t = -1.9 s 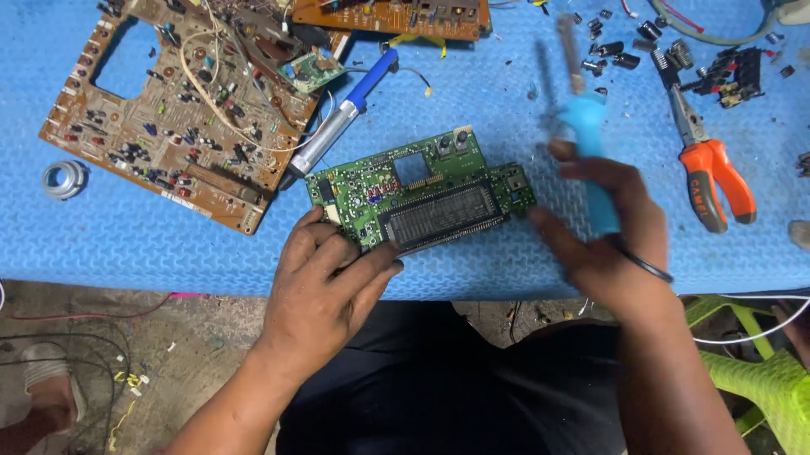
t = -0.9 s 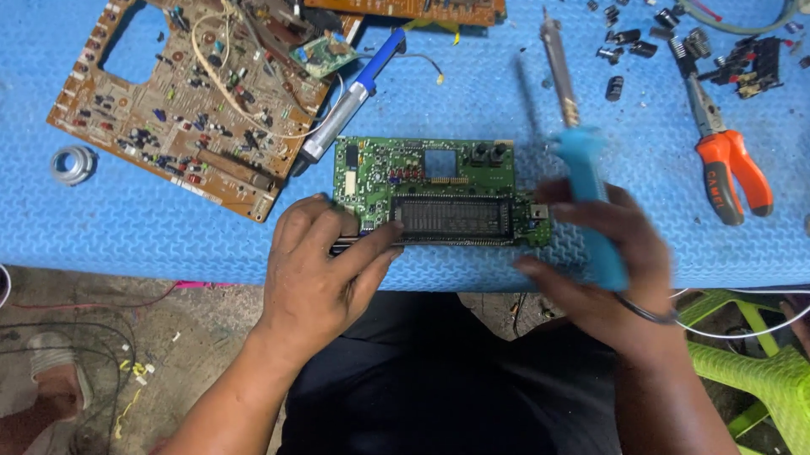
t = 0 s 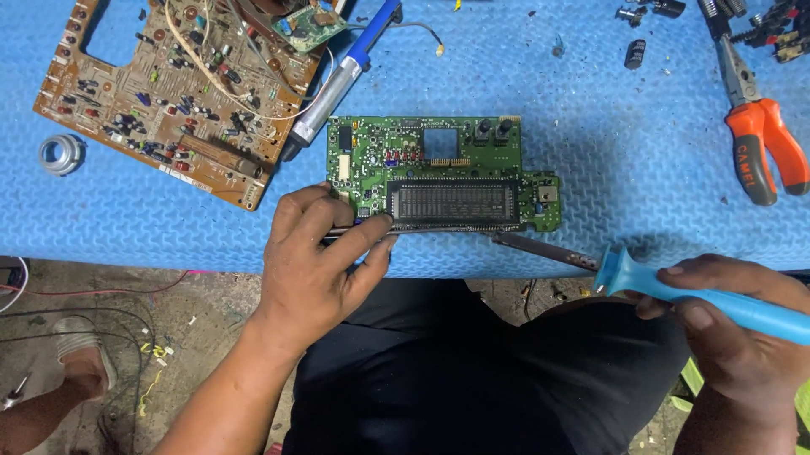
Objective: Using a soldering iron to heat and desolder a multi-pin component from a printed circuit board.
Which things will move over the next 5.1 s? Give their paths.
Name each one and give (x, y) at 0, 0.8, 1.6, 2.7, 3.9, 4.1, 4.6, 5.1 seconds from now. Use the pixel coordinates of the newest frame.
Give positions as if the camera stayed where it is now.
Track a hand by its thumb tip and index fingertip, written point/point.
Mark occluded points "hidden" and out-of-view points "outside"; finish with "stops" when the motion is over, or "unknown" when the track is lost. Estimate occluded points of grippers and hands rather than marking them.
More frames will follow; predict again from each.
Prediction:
light blue soldering iron: (630, 277) (622, 277) (634, 275) (637, 277) (644, 272) (646, 270) (647, 266) (649, 257)
thin screwdriver with yellow-black handle: (405, 233) (404, 233) (410, 236) (416, 241) stops
left hand: (391, 237)/(386, 225) (392, 239)/(387, 224) (408, 251)/(402, 223) (398, 257)/(403, 234) (409, 250)/(406, 241) (412, 254)/(408, 238) (415, 253)/(412, 244) (419, 257)/(411, 231)
right hand: (682, 301)/(670, 272) (672, 305)/(656, 272) (683, 302)/(671, 268) (687, 310)/(674, 269) (694, 304)/(689, 270) (695, 305)/(687, 267) (697, 299)/(691, 265) (698, 293)/(688, 253)

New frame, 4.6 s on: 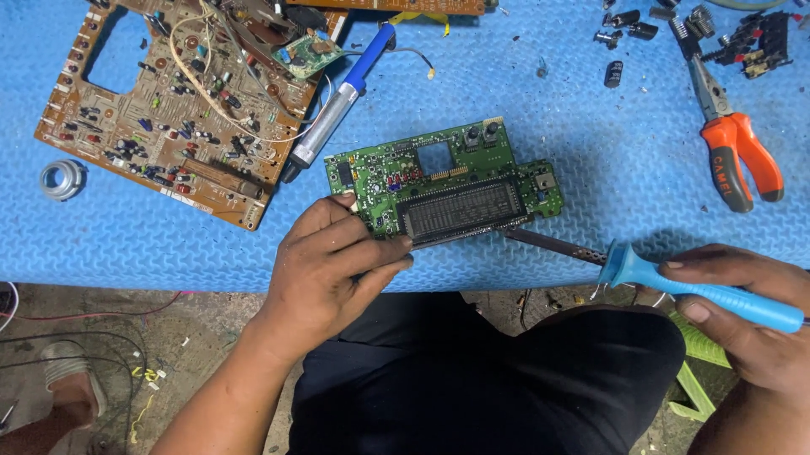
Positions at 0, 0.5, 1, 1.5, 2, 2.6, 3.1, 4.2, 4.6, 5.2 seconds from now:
light blue soldering iron: (634, 268) (635, 259) (672, 173) (538, 120) (523, 137) (639, 173) (637, 280) (620, 277) (619, 280) (613, 281)
thin screwdriver with yellow-black handle: (418, 245) (414, 244) (418, 241) (418, 244) (406, 239) (408, 239) (403, 235) stops
left hand: (412, 261)/(408, 253) (416, 265)/(407, 240) (417, 259)/(411, 242) (414, 259)/(408, 240) (396, 251)/(390, 228) (398, 256)/(396, 226) (383, 245)/(388, 226) stops
right hand: (682, 298)/(674, 266) (682, 292)/(671, 255) (674, 246)/(687, 222) (507, 233)/(525, 175) (494, 242)/(513, 196) (625, 263)/(629, 219) (691, 322)/(682, 285) (662, 310)/(656, 279) (660, 314)/(652, 285) (647, 315)/(647, 282)

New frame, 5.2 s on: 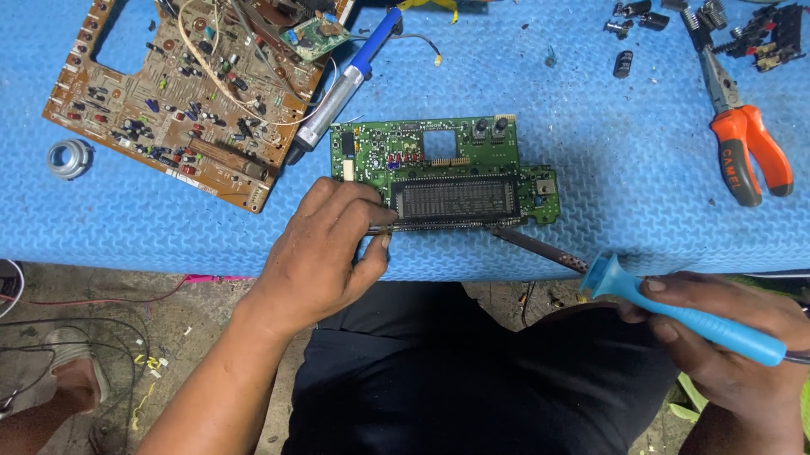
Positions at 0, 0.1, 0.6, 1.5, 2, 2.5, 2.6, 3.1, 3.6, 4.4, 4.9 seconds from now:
light blue soldering iron: (615, 281) (614, 282) (616, 275) (605, 163) (531, 134) (530, 133) (531, 131) (521, 133) (518, 127) (537, 120) (555, 118)
thin screwdriver with yellow-black handle: (402, 227) (402, 228) (404, 228) (407, 222) (402, 225) (398, 227) (388, 221) (375, 203) (370, 196) (372, 196) (383, 232)
left hand: (385, 237)/(387, 220) (385, 236)/(387, 219) (383, 235)/(387, 218) (393, 239)/(395, 213) (398, 234)/(389, 215) (392, 236)/(381, 222) (377, 230)/(367, 216) (359, 213)/(354, 197) (357, 207)/(349, 192) (358, 208)/(355, 189) (385, 249)/(379, 224)
right hand: (649, 316)/(650, 281) (645, 318)/(645, 284) (651, 309)/(653, 275) (567, 255)/(601, 215) (486, 243)/(514, 180) (486, 238)/(517, 179) (485, 239)/(515, 180) (481, 230)/(511, 178) (492, 218)/(513, 168) (514, 200)/(522, 161) (520, 212)/(537, 167)

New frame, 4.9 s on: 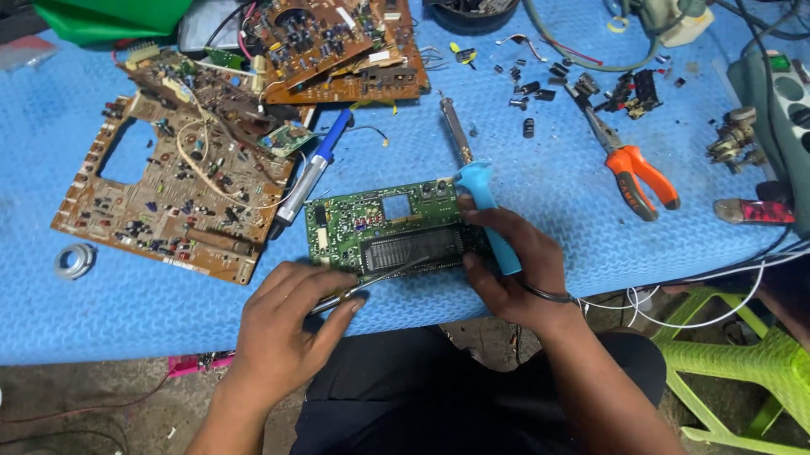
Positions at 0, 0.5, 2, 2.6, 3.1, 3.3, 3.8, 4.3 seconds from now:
light blue soldering iron: (476, 181) (479, 180) (476, 176) (479, 178) (596, 287) (588, 297) (574, 280) (574, 269)
thin screwdriver with yellow-black handle: (357, 288) (367, 295) (388, 278) (386, 280) (386, 279) (374, 279) stops
left hand: (360, 303)/(353, 283) (354, 311)/(356, 296) (375, 290)/(378, 282) (376, 295)/(379, 280) (372, 294)/(381, 276) (370, 295)/(369, 276) (371, 289)/(366, 273) (368, 289)/(366, 273)
right hand: (467, 255)/(470, 219) (474, 257)/(472, 217) (473, 253)/(479, 214) (479, 247)/(491, 214) (656, 309)/(628, 305) (648, 314)/(625, 292) (622, 288)/(607, 271) (619, 274)/(613, 256)

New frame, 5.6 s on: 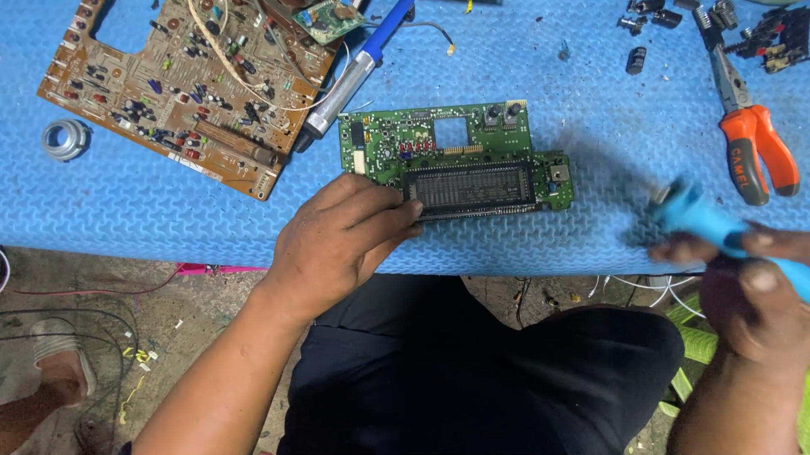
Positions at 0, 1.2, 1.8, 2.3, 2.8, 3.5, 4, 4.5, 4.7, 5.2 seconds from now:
light blue soldering iron: (692, 215) (699, 175) (650, 246) (648, 237) (649, 237) (651, 235) (653, 243) (659, 237) (652, 238) (640, 260)
green circuit board with display: (452, 164) (452, 165) (449, 166) (447, 165) (446, 167) (445, 165) (439, 170) (435, 180) stops
thin screwdriver with yellow-black handle: (428, 220) (425, 222) (426, 222) (425, 221) (429, 222) (431, 222) (425, 226) (416, 232) stops
left hand: (416, 228)/(420, 209) (414, 238)/(415, 210) (409, 230)/(414, 213) (408, 234)/(413, 212) (413, 232)/(422, 212) (422, 236)/(428, 212) (410, 242)/(417, 220) (397, 245)/(405, 222) (394, 239)/(404, 217) (389, 238)/(402, 222)
right hand: (745, 272)/(740, 241) (726, 252)/(692, 235) (721, 262)/(694, 241) (717, 254)/(699, 228) (709, 259)/(699, 233) (708, 258)/(701, 230) (723, 272)/(710, 240) (729, 281)/(719, 251) (726, 279)/(711, 251) (711, 290)/(688, 265)

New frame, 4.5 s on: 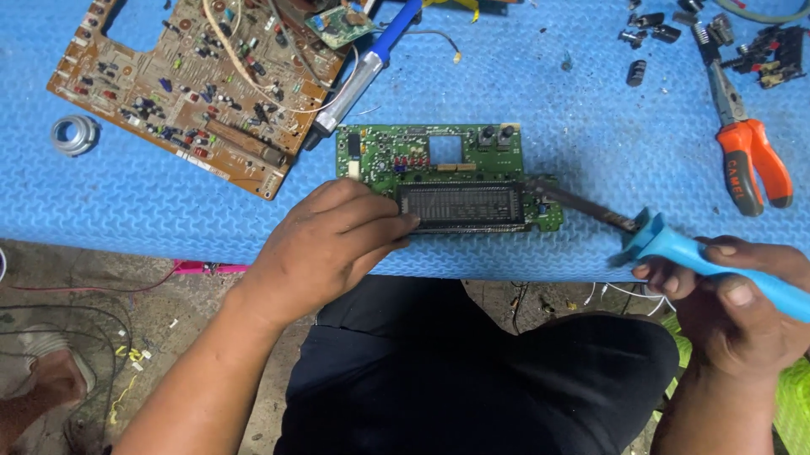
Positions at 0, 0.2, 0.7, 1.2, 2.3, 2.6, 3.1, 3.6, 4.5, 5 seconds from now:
light blue soldering iron: (659, 241) (653, 243) (640, 264) (633, 257) (634, 265) (641, 264) (635, 265) (629, 267) (635, 266) (637, 264)
right hand: (728, 285)/(718, 256) (724, 284)/(710, 256) (710, 294)/(688, 270) (699, 284)/(682, 263) (694, 295)/(679, 269) (704, 295)/(687, 270) (696, 298)/(679, 270) (686, 302)/(668, 277) (692, 299)/(673, 272) (695, 298)/(678, 270)

